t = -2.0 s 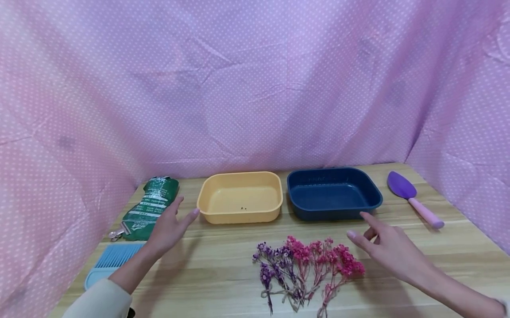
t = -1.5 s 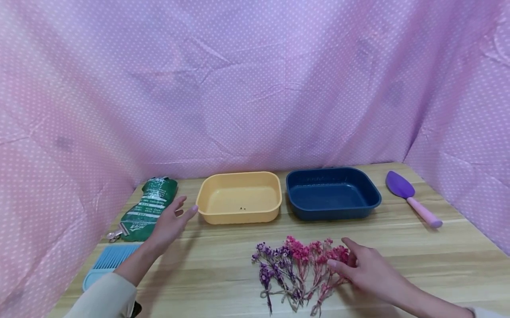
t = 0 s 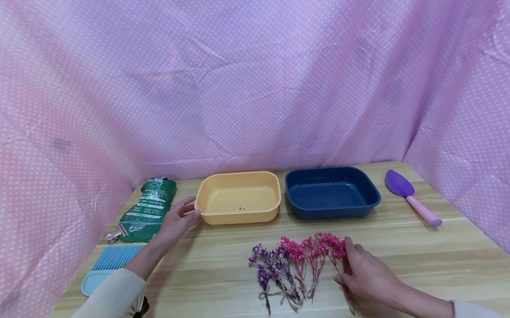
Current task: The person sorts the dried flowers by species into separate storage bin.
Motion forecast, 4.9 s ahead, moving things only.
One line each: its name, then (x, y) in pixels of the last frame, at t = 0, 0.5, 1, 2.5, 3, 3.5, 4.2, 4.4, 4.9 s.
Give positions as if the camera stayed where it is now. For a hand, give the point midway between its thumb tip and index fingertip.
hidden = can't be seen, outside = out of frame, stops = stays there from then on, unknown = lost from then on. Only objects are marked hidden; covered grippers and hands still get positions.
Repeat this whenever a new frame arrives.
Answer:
pink dried flower sprig: (336, 254) (336, 251) (339, 253) (335, 238) (332, 229) (329, 228) (329, 219) (324, 225) (327, 234)
pale pink dried flower sprig: (316, 257) (316, 257) (316, 257) (313, 253) (311, 249) (309, 246) (314, 237) (306, 236) (322, 248)
right hand: (339, 260) (346, 257) (345, 271) (346, 255) (342, 247) (339, 247) (340, 238) (335, 247) (340, 252)

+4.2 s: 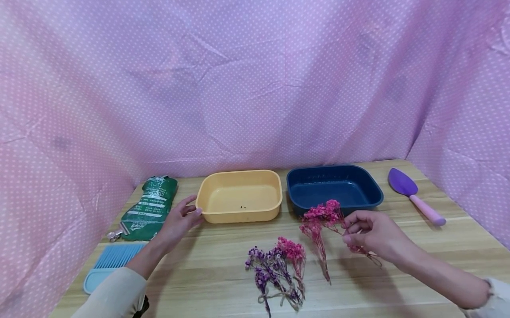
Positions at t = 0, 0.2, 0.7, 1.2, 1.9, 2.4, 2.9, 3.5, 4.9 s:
pink dried flower sprig: (330, 219) (325, 225) (328, 233) (316, 229) (323, 233) (314, 230) (310, 232) (326, 249) (293, 192)
pink dried flower sprig: (294, 256) (294, 256) (300, 256) (296, 246) (298, 246) (294, 240) (288, 243) stops
pale pink dried flower sprig: (315, 237) (306, 235) (322, 248) (309, 245) (319, 254) (307, 243) (301, 250) (308, 272) (308, 272)
right hand: (341, 237) (336, 247) (341, 252) (330, 250) (340, 246) (330, 245) (324, 250) (345, 265) (300, 211)

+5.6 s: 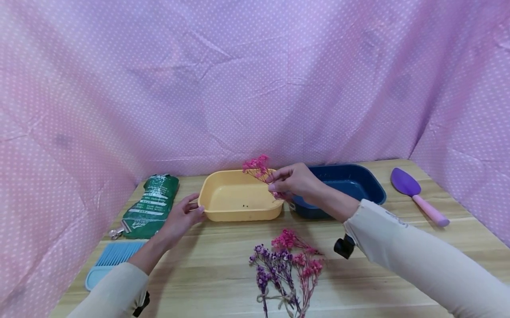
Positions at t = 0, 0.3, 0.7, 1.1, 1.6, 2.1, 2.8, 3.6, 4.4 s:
pink dried flower sprig: (261, 171) (254, 168) (243, 169) (245, 170) (244, 180) (247, 192) (252, 192) stops
right hand: (266, 186) (257, 182) (246, 181) (247, 183) (247, 190) (252, 199) (259, 180) (307, 225) (301, 244)

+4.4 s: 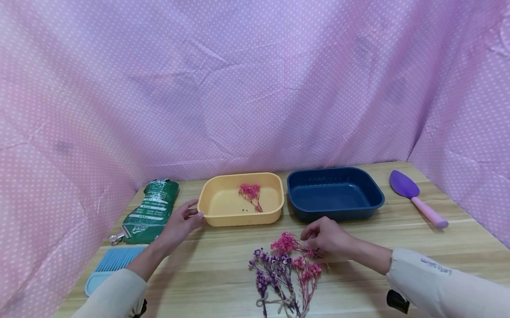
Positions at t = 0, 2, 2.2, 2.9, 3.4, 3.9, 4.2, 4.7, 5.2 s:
pink dried flower sprig: (290, 245) (271, 188) (262, 181) (250, 173) (248, 178) (249, 193) stops
right hand: (301, 246) (276, 198) (267, 190) (253, 182) (252, 187) (255, 189) (254, 189) (277, 211) (297, 242)

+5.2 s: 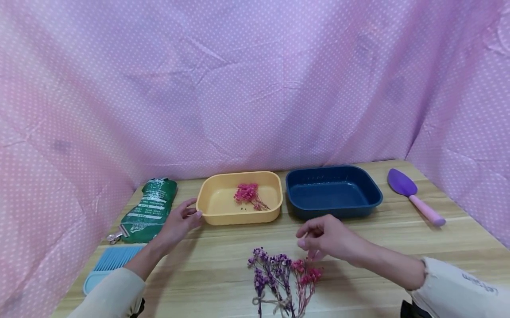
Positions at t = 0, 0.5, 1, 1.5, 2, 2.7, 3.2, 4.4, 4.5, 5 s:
pale pink dried flower sprig: (306, 279) (304, 279) (304, 270) (302, 264) (304, 261) (309, 258) (310, 254) (271, 195) (267, 187) (255, 174)
right hand: (296, 244) (304, 274) (300, 279) (299, 274) (304, 269) (314, 264) (325, 275) (272, 207) (265, 198) (253, 185)

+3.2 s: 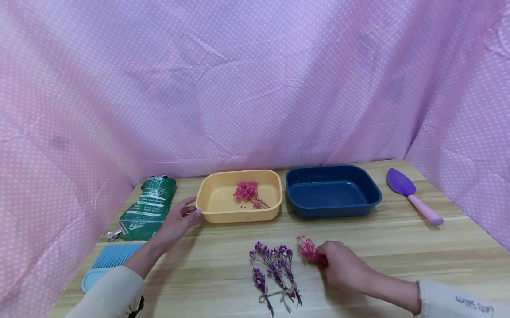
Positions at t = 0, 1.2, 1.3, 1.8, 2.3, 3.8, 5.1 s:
pale pink dried flower sprig: (310, 253) (271, 193) (267, 185) (255, 172) (258, 183) (249, 187) (249, 187)
left hand: (195, 205) (196, 204) (196, 204) (196, 204) (196, 204) (195, 204) (206, 239)
right hand: (325, 273) (272, 205) (265, 196) (253, 183) (259, 187) (307, 177) (369, 181)

